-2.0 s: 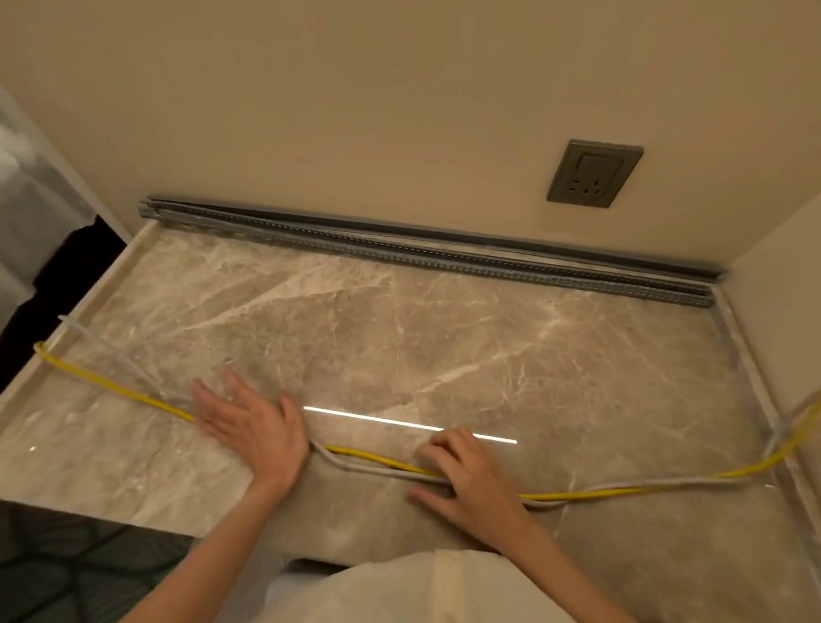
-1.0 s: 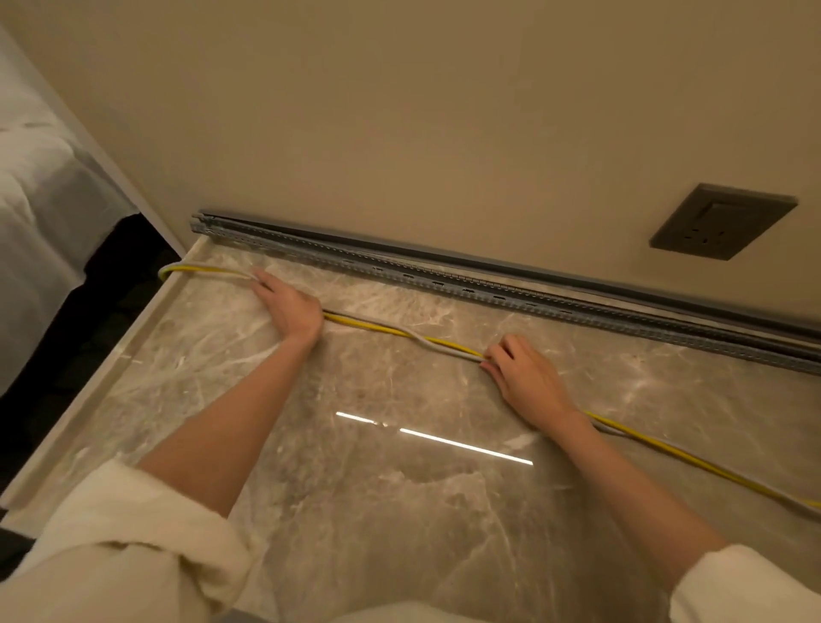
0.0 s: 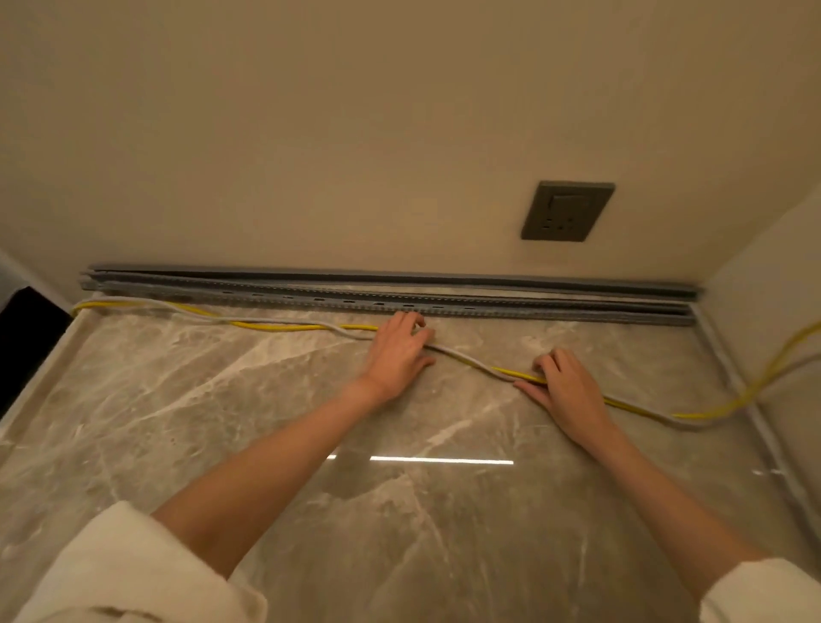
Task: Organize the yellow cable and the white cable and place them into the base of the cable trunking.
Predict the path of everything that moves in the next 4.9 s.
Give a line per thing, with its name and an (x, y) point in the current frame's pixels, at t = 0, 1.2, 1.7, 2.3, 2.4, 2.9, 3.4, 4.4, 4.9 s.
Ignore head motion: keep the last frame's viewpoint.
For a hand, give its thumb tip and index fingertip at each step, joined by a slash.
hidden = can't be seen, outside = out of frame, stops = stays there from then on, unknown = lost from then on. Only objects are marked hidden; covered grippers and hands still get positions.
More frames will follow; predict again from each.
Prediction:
yellow cable: (385, 331) (376, 292) (383, 297) (388, 298) (396, 299) (415, 301) (414, 303) (410, 303) (354, 307)
white cable: (369, 337) (383, 291) (384, 302) (389, 304) (396, 304) (421, 304) (424, 306) (416, 307) (355, 304)
left hand: (433, 355)/(429, 330) (471, 287)/(481, 280) (473, 299)/(479, 294) (493, 304)/(489, 305) (515, 307)/(514, 299) (545, 318)/(577, 298) (542, 321)/(578, 300) (531, 330)/(553, 301) (430, 327)/(438, 300)
right hand: (520, 389)/(540, 378) (628, 312)/(606, 291) (622, 309)/(606, 286) (640, 335)/(629, 305) (652, 346)/(641, 315) (686, 319)/(667, 303) (698, 316)/(686, 314) (654, 341)/(668, 304) (556, 351)/(556, 298)

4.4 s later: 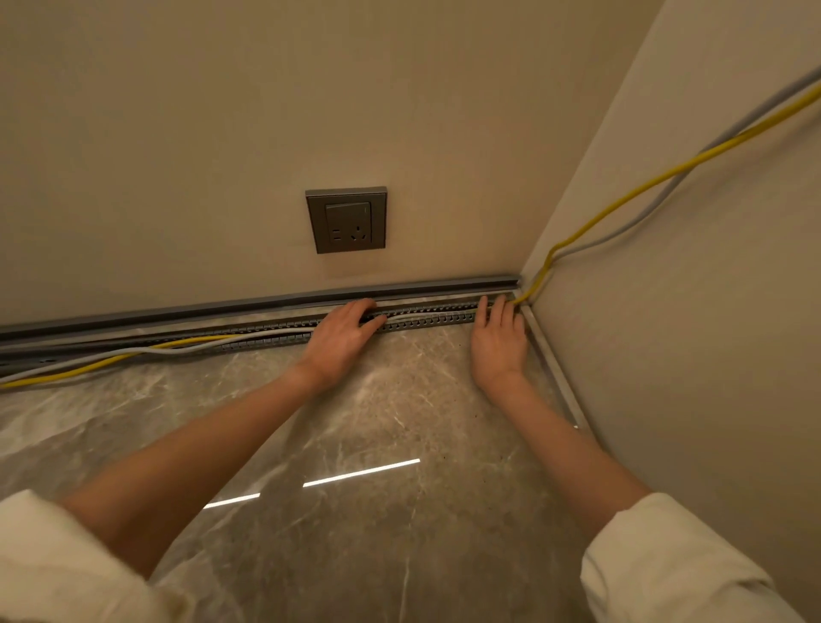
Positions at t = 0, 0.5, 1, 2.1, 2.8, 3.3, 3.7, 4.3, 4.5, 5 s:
yellow cable: (208, 339) (122, 358) (177, 342) (137, 344) (138, 351) (182, 345) (143, 351) (122, 355) stops
white cable: (216, 343) (122, 355) (178, 350) (136, 339) (137, 346) (202, 344) (129, 353) (135, 350) stops
left hand: (363, 343)/(380, 309) (237, 363)/(244, 330) (93, 379)/(94, 348) (44, 349)/(54, 344) (28, 356)/(51, 351) outside/(1, 351) outside outside outside outside
right hand: (483, 334)/(490, 295) (384, 363)/(375, 308) (243, 367)/(214, 328) (179, 360)/(160, 332) (167, 377)/(160, 349) (144, 377)/(142, 358) (14, 393)/outside outside outside outside

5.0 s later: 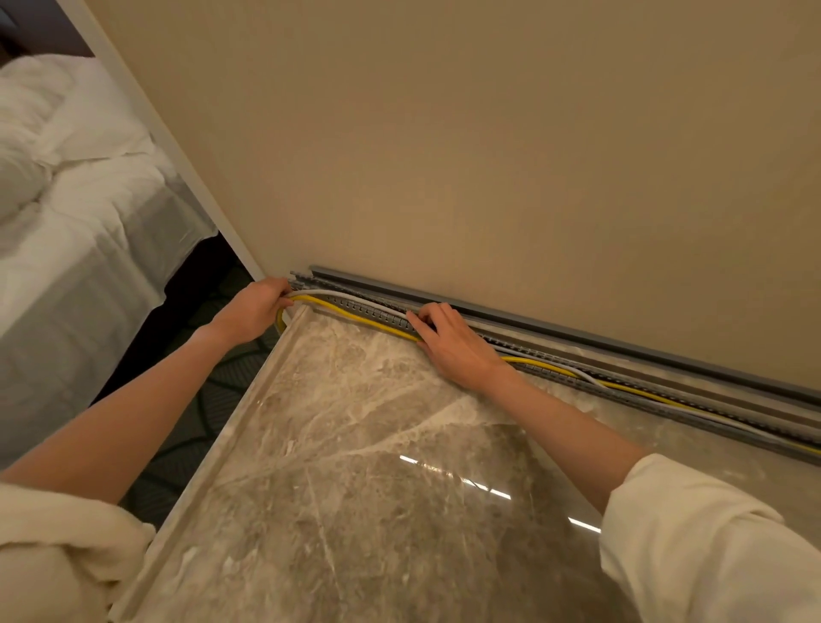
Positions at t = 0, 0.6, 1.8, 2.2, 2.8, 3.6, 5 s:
yellow cable: (564, 372) (565, 369) (607, 384) (612, 385) (616, 385) (615, 386) (605, 406)
white cable: (580, 374) (580, 373) (590, 378) (587, 377) (590, 378) (589, 377) (606, 395)
left hand: (291, 299)/(288, 301) (286, 272)/(294, 271) (303, 303)/(306, 295) (295, 301)/(302, 299) (272, 259)/(296, 250) (307, 269)/(315, 272) (427, 359)/(429, 318)
right hand: (422, 342)/(413, 310) (425, 344)/(411, 312) (463, 358)/(441, 335) (471, 360)/(437, 326) (475, 356)/(447, 323) (473, 352)/(448, 322) (631, 418)/(622, 362)

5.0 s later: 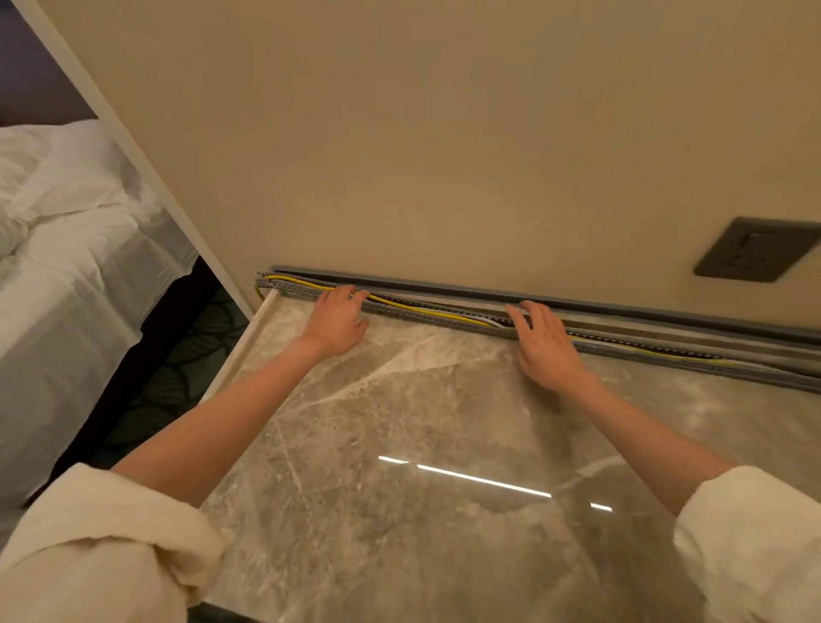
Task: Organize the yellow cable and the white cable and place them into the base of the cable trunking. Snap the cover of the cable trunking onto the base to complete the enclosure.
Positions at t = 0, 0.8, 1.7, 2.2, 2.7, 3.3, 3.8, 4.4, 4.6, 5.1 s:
yellow cable: (488, 324) (579, 334) stops
gray slotted trunking base: (513, 330) (513, 330) (513, 330) (513, 330) (513, 330) (513, 330) (509, 335) (527, 336) (529, 335) (537, 334)
gray trunking cover: (521, 302) (508, 300) (514, 307) (506, 311) (509, 324) (512, 316) (511, 316) (531, 316) (532, 314) (541, 315)
left hand: (365, 320)/(365, 290) (599, 315)/(602, 302) (559, 330)/(582, 317) (558, 327)/(555, 315) (691, 366)/(678, 348) (757, 366)/(737, 352) (784, 375)/(759, 359) outside outside outside
right hand: (525, 345)/(513, 304) (811, 373)/(813, 334) outside (792, 382)/(794, 360) (784, 387)/(784, 359) outside outside outside outside outside

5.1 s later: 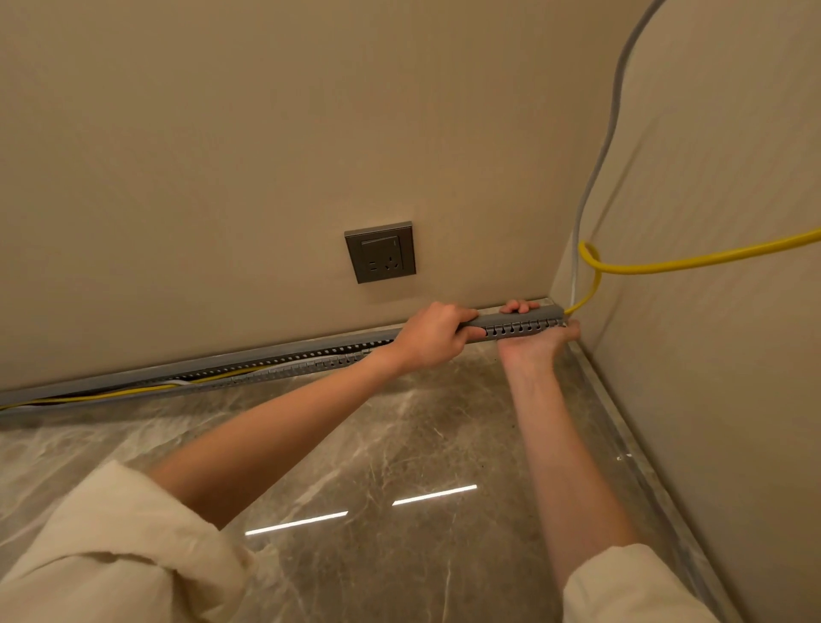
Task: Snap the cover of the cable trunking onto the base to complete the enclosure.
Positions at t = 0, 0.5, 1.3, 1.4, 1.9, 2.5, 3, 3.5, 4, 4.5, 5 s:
gray slotted trunking base: (257, 374) (255, 378) (262, 387) (261, 394) (252, 398) (268, 393) (264, 392) (259, 396) (257, 398) (254, 397) (261, 397)
gray trunking cover: (254, 355) (253, 356) (261, 371) (259, 377) (248, 385) (239, 388) (217, 388) (207, 389) (198, 390) (191, 394) (190, 394)
left hand: (480, 328)/(471, 333) (479, 338)/(475, 318) (460, 360)/(462, 338) (451, 371)/(450, 344) (350, 395)/(349, 353) (217, 407)/(216, 369) (149, 412)/(154, 376) (119, 418)/(129, 387) (91, 421)/(97, 396) (88, 415)/(91, 402) (12, 439)/(14, 405)
right hand: (567, 317)/(536, 309) (542, 307)/(538, 310) (549, 341)/(543, 333) (552, 348)/(542, 338) (513, 341)/(513, 343) (352, 374)/(345, 368) (220, 399)/(219, 363) (184, 397)/(203, 383) (161, 398)/(178, 387) (122, 422)/(133, 394) (112, 413)/(121, 406)

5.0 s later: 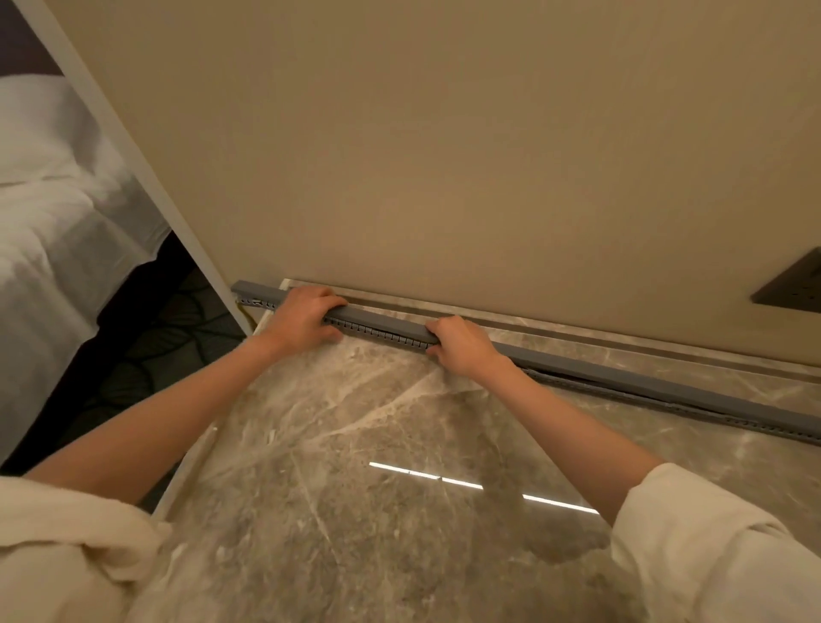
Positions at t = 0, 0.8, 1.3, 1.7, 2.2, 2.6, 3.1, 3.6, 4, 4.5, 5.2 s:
gray slotted trunking base: (507, 367) (485, 358) (479, 359) (491, 367) (476, 373) (471, 374) (489, 375) (500, 380) (524, 373) (584, 392) (565, 386)
gray trunking cover: (511, 355) (486, 346) (480, 346) (492, 351) (477, 360) (472, 362) (490, 365) (499, 373) (524, 385) (581, 403) (561, 397)
left hand: (342, 337)/(342, 303) (283, 305)/(284, 286) (247, 298)/(246, 278) (243, 284)/(250, 302) (255, 302)/(250, 304) (250, 307)/(244, 303) (241, 301)/(256, 314) (256, 314)/(265, 324) (293, 339)/(297, 337) (484, 358)/(473, 340) (647, 424)/(638, 390)
right hand: (431, 345)/(435, 340) (318, 285)/(325, 318) (314, 293)/(316, 322) (324, 310)/(313, 316) (297, 308)/(293, 310) (293, 303)/(293, 309) (296, 305)/(314, 337) (401, 366)/(411, 360) (422, 362)/(416, 345) (602, 405)/(590, 375) outside

